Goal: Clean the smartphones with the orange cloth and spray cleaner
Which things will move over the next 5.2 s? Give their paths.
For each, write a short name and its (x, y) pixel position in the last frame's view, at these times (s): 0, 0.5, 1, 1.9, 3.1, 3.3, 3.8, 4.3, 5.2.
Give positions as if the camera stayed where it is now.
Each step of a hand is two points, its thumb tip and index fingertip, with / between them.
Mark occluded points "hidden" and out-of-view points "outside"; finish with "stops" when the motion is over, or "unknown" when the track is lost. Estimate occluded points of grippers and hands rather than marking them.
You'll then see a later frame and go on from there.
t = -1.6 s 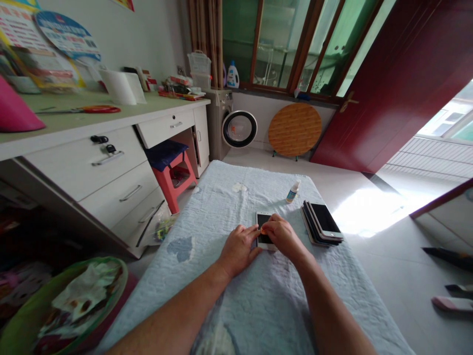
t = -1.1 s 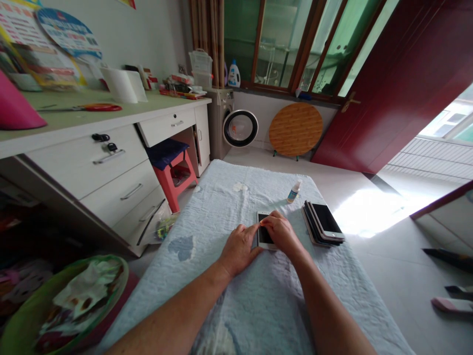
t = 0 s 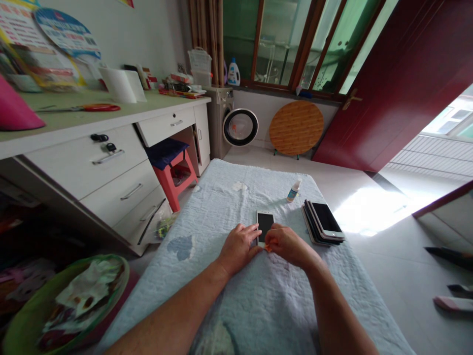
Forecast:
orange cloth: (268, 248) (272, 246) (270, 244) (267, 236) (276, 214) (274, 217) (281, 244) (281, 248) (277, 217)
right hand: (272, 245)/(267, 249) (277, 246)/(271, 250) (274, 239)/(268, 240) (271, 235)/(265, 237) (277, 213)/(276, 215) (275, 217)/(274, 220) (277, 238)/(279, 243) (278, 243)/(280, 247) (276, 210)/(275, 212)

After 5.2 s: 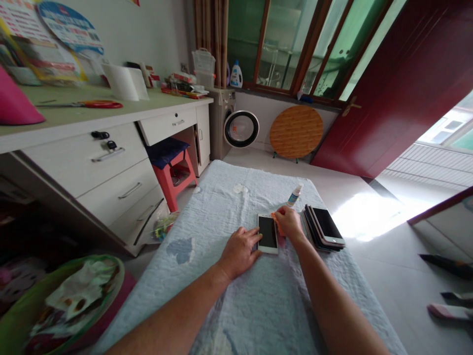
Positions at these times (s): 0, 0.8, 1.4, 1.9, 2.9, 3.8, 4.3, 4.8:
orange cloth: (277, 221) (263, 214) (265, 213) (272, 214) (264, 219) hidden hidden hidden
left hand: (262, 252)/(265, 237) (264, 253)/(265, 237) (263, 254)/(264, 237) (263, 253)/(264, 236) (262, 252)/(266, 246) (266, 254)/(265, 246) (265, 250)/(255, 224) (260, 250)/(257, 216)
right hand: (277, 214)/(276, 216) (265, 213)/(263, 214) (266, 213)/(264, 215) (274, 215)/(269, 216) (268, 217)/(262, 218) (258, 222)/(256, 226) (257, 234)/(256, 239) unknown

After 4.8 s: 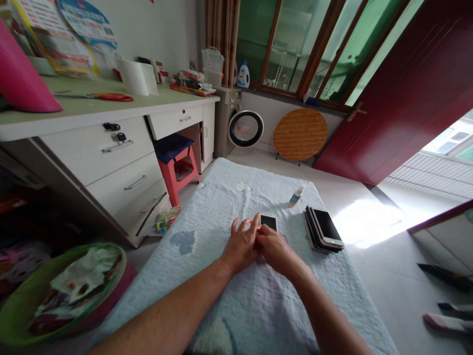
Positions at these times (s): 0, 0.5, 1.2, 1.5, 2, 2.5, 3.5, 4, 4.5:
orange cloth: hidden hidden (271, 253) (262, 252) (276, 253) (265, 251) (267, 252) (265, 252) (262, 252)
left hand: (259, 247)/(259, 214) (257, 251)/(260, 215) (259, 245)/(268, 236) stops

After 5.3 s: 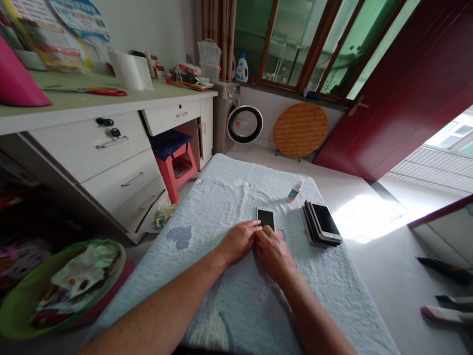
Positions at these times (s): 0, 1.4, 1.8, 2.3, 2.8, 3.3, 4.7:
orange cloth: hidden hidden (268, 246) (270, 246) (273, 246) (283, 245) (271, 223)
left hand: (258, 236)/(265, 230) (259, 237)/(265, 230) (258, 237)/(265, 230) (260, 238)/(265, 230) (258, 238)/(264, 230) (258, 237)/(264, 230) (265, 249)/(264, 232)
right hand: (258, 241)/(256, 243) (263, 242)/(263, 244) (270, 244)/(269, 245) (261, 241)/(260, 242) (276, 245)/(274, 245) (284, 242)/(285, 244) (275, 223)/(270, 224)

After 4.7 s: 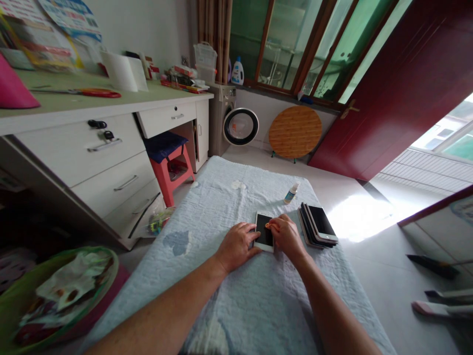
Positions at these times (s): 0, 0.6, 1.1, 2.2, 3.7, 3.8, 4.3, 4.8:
orange cloth: (269, 226) (259, 213) (269, 214) (267, 216) (267, 235) (267, 235) (261, 208) (261, 228)
left hand: (264, 251)/(262, 234) (265, 253)/(264, 237) (268, 252)/(262, 233) (263, 248)/(263, 237) (260, 247)/(262, 244) stops
right hand: (273, 225)/(268, 227) (260, 212)/(257, 213) (270, 214)/(267, 215) (266, 213)/(266, 215) (266, 236)/(262, 237) (265, 235)/(262, 236) (262, 208)/(260, 208) (262, 228)/(257, 229)

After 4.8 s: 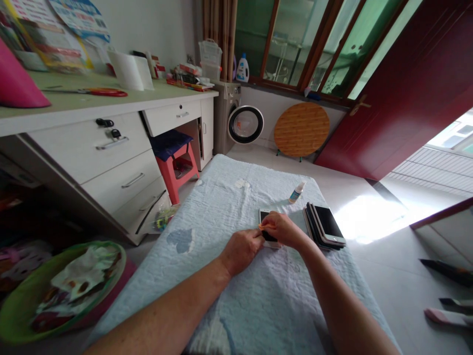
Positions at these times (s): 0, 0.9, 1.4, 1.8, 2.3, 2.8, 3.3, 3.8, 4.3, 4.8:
white smartphone: (268, 228) (268, 227) (269, 227) (268, 227) (268, 227) (267, 225) (256, 220) (254, 220) (259, 223) (258, 223)
orange cloth: (265, 228) (270, 208) (281, 237) (283, 250) (284, 243) (286, 242) (275, 249) (275, 246) (275, 244) (272, 241)
left hand: (264, 243)/(264, 246) (266, 247)/(265, 247) (266, 246)/(261, 248) (265, 245)/(263, 246) (261, 244)/(264, 235) (268, 250)/(265, 232) (259, 237)/(259, 216) (252, 233)/(252, 210) (258, 243)/(259, 218) (254, 242)/(256, 219)
right hand: (266, 228)/(261, 228) (271, 207)/(270, 208) (275, 232)/(278, 236) (278, 249)/(279, 252) (279, 235)/(280, 240) (281, 229)/(281, 233) (265, 238)/(264, 239) (270, 238)/(268, 236) (272, 238)/(270, 237) (268, 238)/(266, 236)

